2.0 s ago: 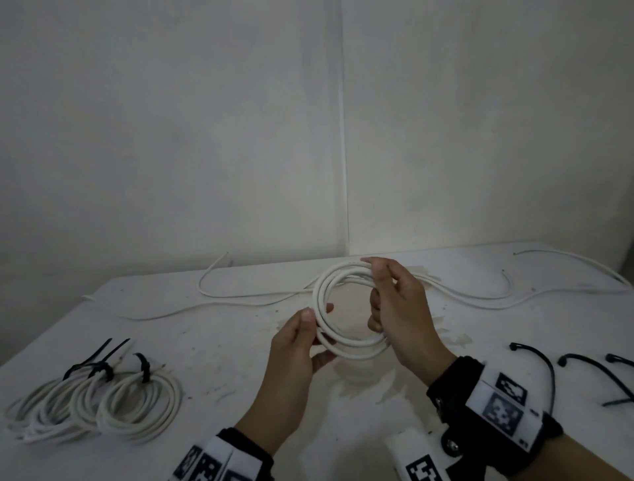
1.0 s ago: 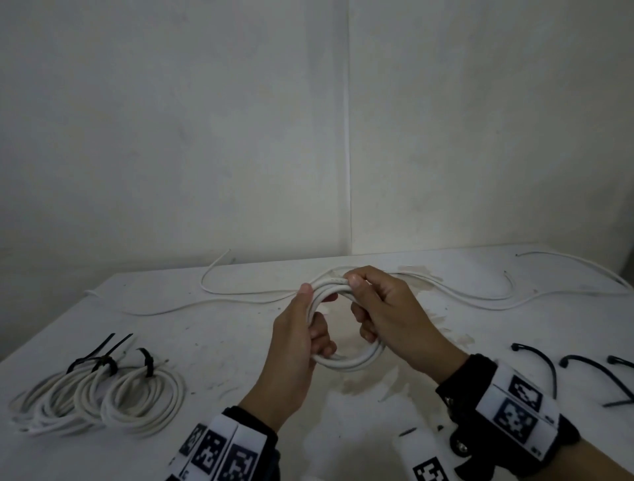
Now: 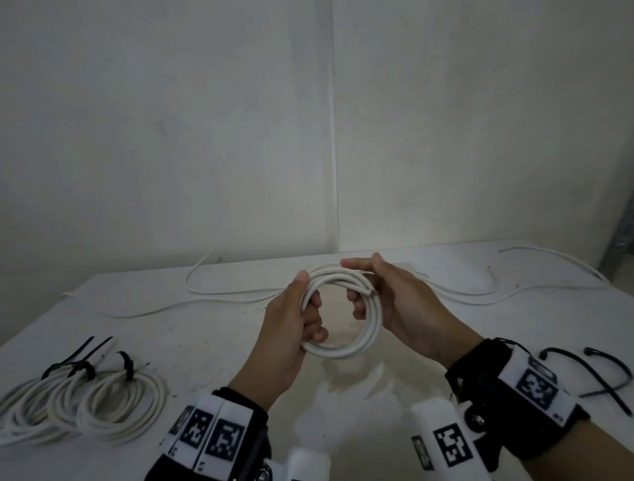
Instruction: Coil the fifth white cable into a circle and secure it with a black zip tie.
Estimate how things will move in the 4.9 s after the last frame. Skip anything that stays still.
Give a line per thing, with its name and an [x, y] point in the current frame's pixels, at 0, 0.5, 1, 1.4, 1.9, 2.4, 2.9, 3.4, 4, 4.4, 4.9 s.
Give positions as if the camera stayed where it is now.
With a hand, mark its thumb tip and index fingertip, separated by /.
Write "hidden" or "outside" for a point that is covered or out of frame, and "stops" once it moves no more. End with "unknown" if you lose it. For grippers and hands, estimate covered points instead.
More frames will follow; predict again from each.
coiled white cable: [341, 312] [368, 332] [406, 338] [406, 330] [346, 317] [301, 322] [302, 329] [310, 330] [308, 337] [317, 340] [321, 339]
black zip tie: [521, 347] [521, 347] [521, 347] [530, 368] [416, 294] [313, 326] [292, 323] [301, 327] [274, 323] [290, 314] [296, 314]
left hand: [308, 270]/[320, 303] [346, 287]/[362, 321] [381, 295]/[392, 324] [381, 290]/[394, 318] [320, 283]/[334, 307] [269, 293]/[282, 313] [272, 302]/[294, 288] [287, 300]/[312, 288] [280, 302]/[295, 304] [289, 302]/[301, 315] [290, 284]/[308, 305]
right hand: [367, 254]/[336, 265] [364, 282]/[346, 290] [462, 295]/[449, 292] [515, 367]/[520, 358] [407, 294]/[403, 282] [321, 326]/[331, 313] [303, 318]/[320, 315] [313, 323]/[320, 321] [293, 346]/[273, 339] [300, 326]/[297, 336] [306, 311]/[306, 322]

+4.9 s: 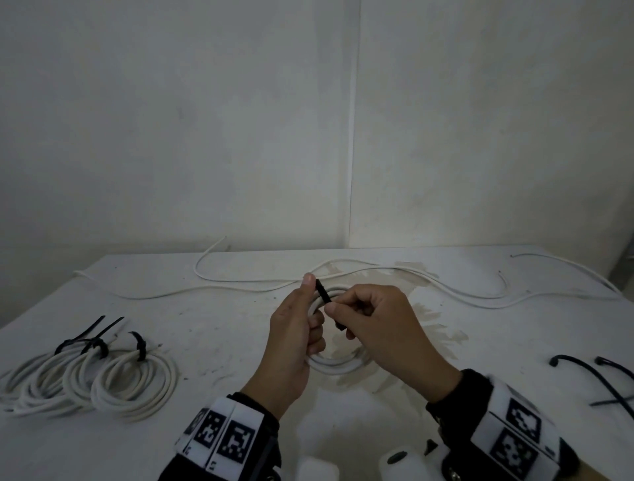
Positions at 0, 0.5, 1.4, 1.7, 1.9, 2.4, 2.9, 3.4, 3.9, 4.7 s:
coiled white cable: [339, 331] [339, 332] [341, 330] [344, 335] [337, 331] [353, 347] [357, 342] [360, 344] [357, 345] [354, 349]
black zip tie: [328, 303] [336, 308] [336, 300] [336, 303] [329, 298] [358, 313] [363, 300] [367, 288] stops
left hand: [310, 275]/[326, 297] [318, 278]/[330, 304] [323, 281]/[343, 297] [328, 282]/[341, 303] [319, 279]/[334, 295] [354, 293]/[362, 305] [358, 284]/[364, 302] [360, 286]/[368, 295] [364, 295]/[367, 311] [366, 298]/[359, 320]
right hand: [327, 302]/[326, 313] [326, 296]/[326, 308] [326, 290]/[330, 298] [330, 293]/[339, 294] [331, 283]/[342, 288] [345, 266]/[345, 285] [349, 268]/[354, 277] [358, 251]/[365, 259] [348, 257]/[361, 265] [344, 256]/[362, 262]

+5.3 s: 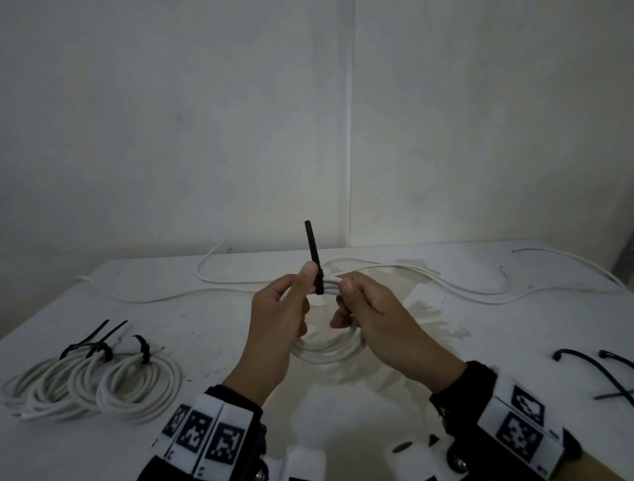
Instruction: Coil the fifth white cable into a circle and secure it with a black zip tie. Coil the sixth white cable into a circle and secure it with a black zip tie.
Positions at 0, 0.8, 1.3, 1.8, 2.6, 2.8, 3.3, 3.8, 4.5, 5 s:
coiled white cable: [327, 320] [303, 293] [304, 304] [294, 308] [180, 372] [172, 375] [177, 382] [168, 357] stops
black zip tie: [316, 264] [300, 246] [302, 256] [299, 259] [185, 326] [176, 337] [180, 346] [169, 331] stops
long white cable: [339, 275] [339, 275] [339, 275] [339, 275] [339, 275] [339, 275] [339, 275] [339, 275] [291, 256] [322, 200]
left hand: [308, 259]/[324, 283] [263, 266]/[284, 286] [267, 278]/[286, 297] [261, 277]/[283, 296] [171, 348]/[167, 367] [161, 352]/[149, 372] [167, 349]/[164, 345] [211, 293]/[204, 287] [279, 282]/[283, 270] [258, 251]/[253, 262]
right hand: [338, 278]/[324, 295] [337, 301]/[323, 291] [337, 313]/[334, 312] [328, 285]/[309, 290] [235, 336]/[242, 317] [249, 328]/[258, 316] [272, 322]/[286, 306] [287, 305]/[301, 284] [299, 285]/[299, 280] [339, 225]/[337, 232]

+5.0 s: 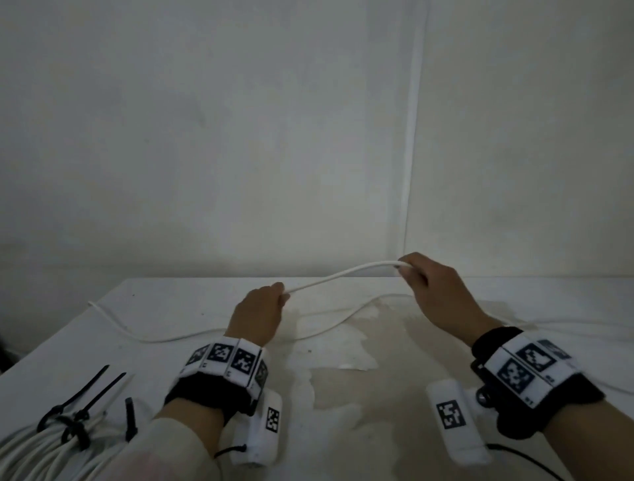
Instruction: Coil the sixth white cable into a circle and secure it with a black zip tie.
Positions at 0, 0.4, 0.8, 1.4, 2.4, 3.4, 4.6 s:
long white cable: [398, 264] [429, 266] [421, 301] [545, 317] [396, 444] outside outside
left hand: [286, 289]/[280, 300] [261, 289]/[254, 314] [283, 276]/[260, 312] [198, 306]/[193, 359] [290, 348]/[316, 345] [330, 393]/[319, 427] [333, 434]/[331, 456]
right hand: [398, 263]/[395, 272] [473, 260]/[463, 262] [416, 291]/[407, 287] [505, 289]/[500, 293] [317, 408]/[334, 412] [337, 372]/[336, 399] [400, 368]/[412, 400]

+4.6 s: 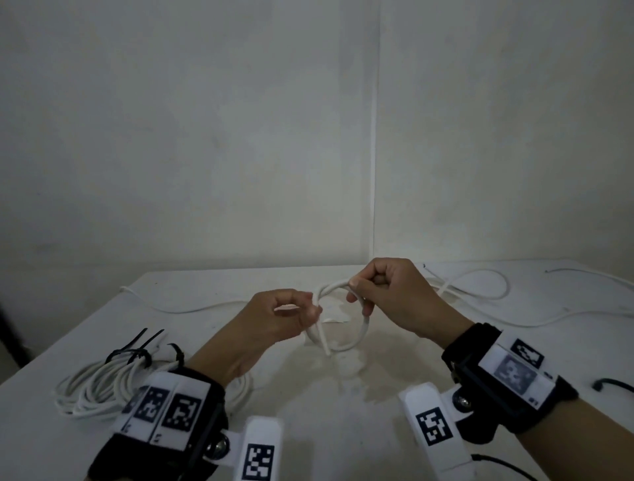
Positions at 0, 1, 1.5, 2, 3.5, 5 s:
long white cable: [345, 313] [347, 314] [352, 317] [351, 323] [290, 300] [341, 324]
left hand: [315, 310]/[314, 315] [326, 281]/[330, 308] [339, 296]/[327, 321] [330, 299]/[331, 330] [256, 263]/[259, 282] [321, 279]/[323, 308]
right hand: [351, 279]/[355, 291] [357, 281]/[364, 292] [371, 281]/[375, 293] [364, 290]/[365, 297] [326, 324]/[324, 327] [352, 279]/[345, 288]

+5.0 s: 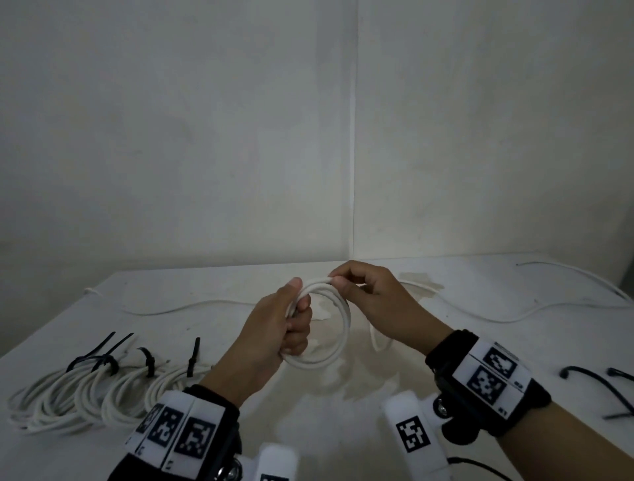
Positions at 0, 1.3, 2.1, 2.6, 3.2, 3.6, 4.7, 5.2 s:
long white cable: [319, 323] [259, 282] [334, 331] [332, 328] [343, 325] [340, 323] [311, 300] [330, 304]
left hand: [298, 277]/[300, 308] [226, 238]/[235, 256] [316, 287]/[327, 318] [304, 281]/[312, 317] [327, 278]/[325, 311] [321, 276]/[320, 309] [282, 262]/[282, 292] [303, 266]/[301, 299]
right hand: [331, 277]/[323, 286] [304, 351]/[309, 353] [314, 300]/[325, 286] [346, 275]/[343, 305] [350, 274]/[351, 297] [346, 273]/[349, 296] [351, 283]/[351, 298] [358, 272]/[339, 294]

